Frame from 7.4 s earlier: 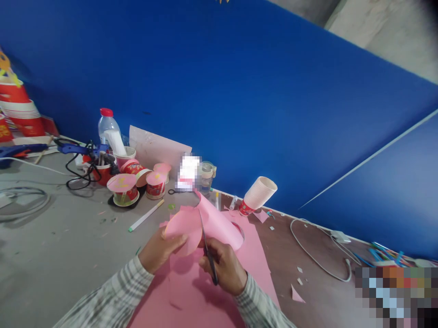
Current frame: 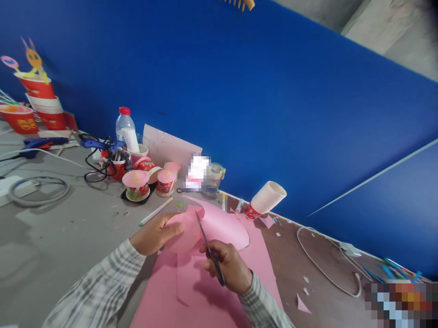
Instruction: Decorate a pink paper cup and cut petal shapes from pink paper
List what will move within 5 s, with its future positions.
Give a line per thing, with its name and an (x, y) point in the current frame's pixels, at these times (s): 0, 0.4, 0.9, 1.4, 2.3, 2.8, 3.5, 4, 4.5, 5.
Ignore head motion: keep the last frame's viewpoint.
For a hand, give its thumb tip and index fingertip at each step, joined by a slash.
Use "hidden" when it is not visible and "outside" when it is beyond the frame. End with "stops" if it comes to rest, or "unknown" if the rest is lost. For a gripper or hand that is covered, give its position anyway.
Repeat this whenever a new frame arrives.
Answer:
black-handled scissors: (210, 252) (210, 251) (211, 252) (210, 251) (209, 251) (208, 252) (206, 252) (206, 253) (220, 238) (220, 236)
round pink paper cutout: (183, 233) (183, 233) (184, 236) (183, 237) (183, 237) (181, 237) (179, 238) (178, 230) (177, 224) (194, 254)
large pink paper sheet: (224, 228) (224, 227) (224, 228) (224, 228) (224, 228) (223, 228) (223, 227) (205, 233) stops
left hand: (186, 226)/(190, 217) (182, 226)/(185, 230) (184, 227)/(193, 224) (185, 228)/(195, 222) (184, 229)/(192, 224) (184, 227)/(188, 230) (182, 228)/(188, 227) unknown
right hand: (200, 266)/(201, 253) (201, 266)/(200, 253) (201, 267)/(200, 255) (201, 266)/(201, 257) (201, 266)/(200, 257) (203, 263)/(199, 258) (199, 266)/(199, 260) (198, 268)/(198, 260) (220, 248)/(210, 240) (205, 249)/(211, 229)

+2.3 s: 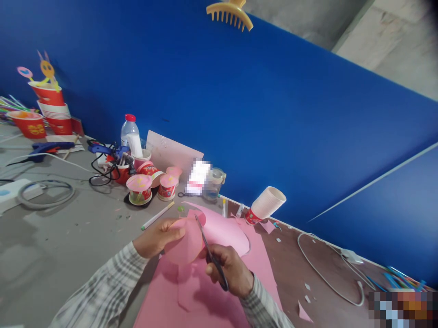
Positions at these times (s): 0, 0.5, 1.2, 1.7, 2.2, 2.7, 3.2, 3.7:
black-handled scissors: (210, 255) (209, 256) (208, 257) (208, 257) (221, 242) (221, 241) (227, 235) (220, 245)
round pink paper cutout: (185, 241) (184, 241) (181, 241) (180, 234) (179, 228) (195, 259) (206, 246) (194, 237)
large pink paper sheet: (224, 233) (224, 233) (224, 232) (206, 237) stops
right hand: (203, 269)/(201, 261) (204, 267)/(201, 262) (201, 269)/(200, 264) (200, 271)/(200, 265) (221, 252)/(211, 244) (207, 253)/(212, 234) (216, 239)/(220, 230) (209, 247)/(211, 243)

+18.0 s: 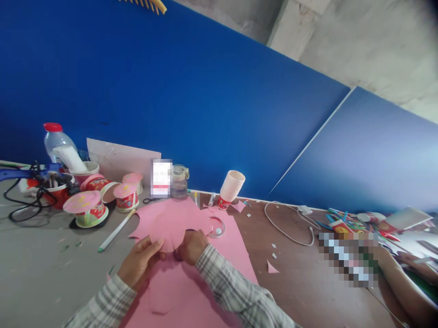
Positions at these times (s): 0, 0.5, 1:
black-handled scissors: (178, 251) (180, 240) (180, 240)
round pink paper cutout: hidden (166, 230) (168, 245)
large pink paper sheet: (186, 228) (186, 228) (190, 247)
right hand: (178, 246)/(179, 245) (225, 230)/(222, 223) (214, 227)/(212, 222)

